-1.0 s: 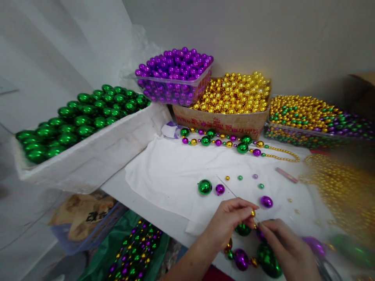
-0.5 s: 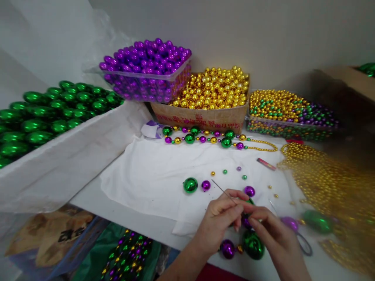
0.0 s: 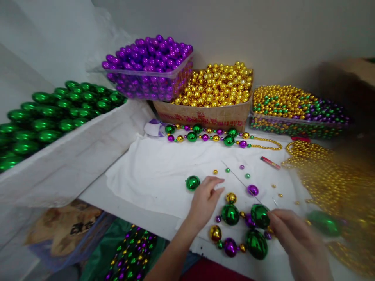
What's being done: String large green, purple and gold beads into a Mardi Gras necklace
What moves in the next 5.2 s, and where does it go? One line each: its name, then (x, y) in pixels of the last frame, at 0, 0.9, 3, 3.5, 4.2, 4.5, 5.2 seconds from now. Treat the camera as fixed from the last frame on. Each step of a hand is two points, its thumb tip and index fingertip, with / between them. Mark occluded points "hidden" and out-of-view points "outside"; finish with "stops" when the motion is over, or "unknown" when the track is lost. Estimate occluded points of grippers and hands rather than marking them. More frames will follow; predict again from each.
long beading needle: (246, 187) (246, 204) hidden hidden (209, 189) (213, 188) (222, 184)
large purple bead: (209, 187) (213, 193) (209, 186) (214, 189) (235, 210) (249, 216) (265, 219)
left hand: (224, 190)/(228, 184) (218, 191)/(217, 190) (205, 184)/(209, 184) (211, 188)/(213, 186) (228, 199)/(236, 201) (240, 207)/(251, 209) (243, 201)/(255, 207)

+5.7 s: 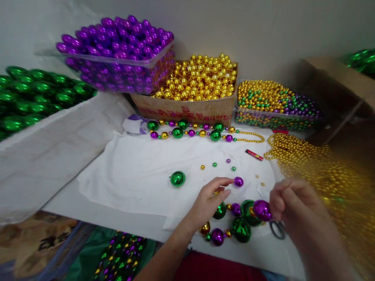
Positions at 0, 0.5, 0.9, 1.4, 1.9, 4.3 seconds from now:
long beading needle: (252, 160) (329, 125) (322, 125) (340, 136) (340, 132) (354, 111)
unfinished large-bead necklace: (233, 222) (235, 228) (240, 242) (242, 241) (239, 235) (193, 267)
small gold bead: (253, 211) hidden hidden hidden hidden (176, 197)
large purple bead: (262, 210) (267, 213) (269, 219) (247, 223) (242, 216) (186, 194)
left hand: (232, 191)/(235, 181) (264, 242)/(264, 217) (261, 238)/(261, 211) (256, 214)/(256, 224) (253, 210)/(250, 217) (181, 204)/(189, 193)
right hand: (282, 188)/(281, 191) (287, 190)/(287, 193) (286, 195)/(285, 199) (301, 181)/(304, 186) (308, 178)/(312, 185) (358, 142)/(357, 146)

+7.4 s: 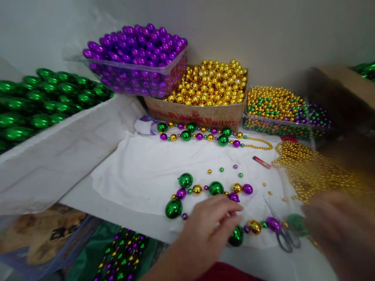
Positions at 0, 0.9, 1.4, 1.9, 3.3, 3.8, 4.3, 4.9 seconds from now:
long beading needle: (311, 133) (292, 148) (274, 167) (268, 184) (278, 180) (280, 180) (274, 179) (270, 178)
unfinished large-bead necklace: (202, 207) (202, 209) (207, 216) (220, 219) (212, 220) (215, 220) (213, 223) (217, 223)
small gold bead: hidden (226, 194) (231, 201) (222, 204) stops
large purple bead: (234, 198) (234, 198) (240, 203) (230, 205) stops
left hand: (239, 215)/(243, 214) (237, 211)/(236, 225) (222, 220)/(217, 232) (216, 177)/(216, 181) (216, 216)/(217, 198) (219, 213)/(219, 191) (216, 218)/(220, 199) (220, 213)/(221, 195)
right hand: (331, 210)/(326, 210) (278, 197)/(274, 205) (279, 197)/(276, 198) (289, 209)/(284, 208) (289, 197)/(287, 199) (288, 198)/(288, 198) (284, 198)/(283, 198) (282, 198)/(280, 199)

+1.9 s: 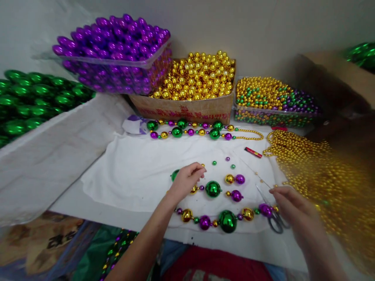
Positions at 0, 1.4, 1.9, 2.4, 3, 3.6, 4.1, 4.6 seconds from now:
long beading needle: (255, 173) (263, 168) (266, 167) (261, 167) (257, 167) (250, 179) (229, 186) (229, 188)
unfinished large-bead necklace: (211, 211) (202, 212) (204, 211) (201, 214) (203, 214) (199, 213) stops
small green bead: (214, 162) (214, 162) (214, 162) (214, 162) (214, 162) (215, 163) (202, 173) (202, 175)
left hand: (205, 171)/(206, 175) (208, 208)/(209, 191) (211, 206)/(210, 184) (208, 210)/(211, 192) (212, 205)/(212, 188) (214, 166)/(218, 165) (200, 174)/(201, 169) (199, 174)/(200, 173)
right hand: (274, 193)/(271, 194) (273, 183)/(272, 185) (273, 183)/(275, 183) (270, 184)/(269, 184) (268, 184)/(268, 185) (266, 191)/(266, 194) (255, 199)/(255, 202) (254, 201)/(255, 208)

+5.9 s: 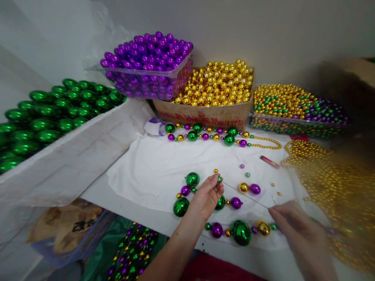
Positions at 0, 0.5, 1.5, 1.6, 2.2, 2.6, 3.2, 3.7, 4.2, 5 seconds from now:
long beading needle: (246, 195) (231, 180) (265, 194) (262, 190) (252, 190) (252, 186) (253, 192) (255, 190) (261, 183) (263, 184)
small green bead: (220, 180) (254, 201) (249, 207) stops
large gold bead: (244, 188) (244, 188) (245, 188) (238, 180) (219, 178) (215, 176) (218, 182) (217, 182) (214, 180) (213, 181)
left hand: (218, 178)/(218, 176) (244, 188)/(246, 191) (247, 192)/(248, 186) (243, 185)/(241, 180) (217, 176)/(220, 175) (212, 176)/(217, 175) (216, 180)/(217, 175) (213, 179)/(218, 177) (212, 178)/(216, 176) (211, 178)/(214, 175)
right hand: (270, 211)/(270, 217) (254, 204)/(252, 188) (284, 202)/(284, 207) (284, 202)/(285, 206) (280, 201)/(282, 205) (287, 199)/(290, 206) (285, 203)/(293, 206) (288, 202)/(295, 205) (298, 197)/(300, 202) (300, 198)/(301, 203)

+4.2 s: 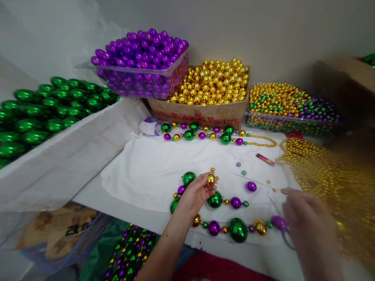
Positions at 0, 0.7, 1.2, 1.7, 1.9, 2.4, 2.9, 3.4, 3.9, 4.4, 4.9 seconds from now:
long beading needle: (257, 182) (258, 183) (258, 183) (256, 185) (255, 186) (246, 193) (243, 196) (240, 191) (239, 194) (234, 196) (238, 200)
large gold bead: (211, 180) (210, 181) (208, 182) (213, 183) (216, 183) (217, 183) (215, 185) (216, 179) (215, 181) (214, 179) (229, 193)
left hand: (209, 178)/(213, 176) (207, 178)/(211, 175) (205, 177)/(210, 174) (210, 180)/(215, 178) (215, 183)/(217, 177) (222, 190)/(218, 176) (221, 191)/(219, 179) (218, 182)/(203, 165) (216, 182)/(213, 176) (211, 178)/(213, 173) (225, 186)/(230, 184)

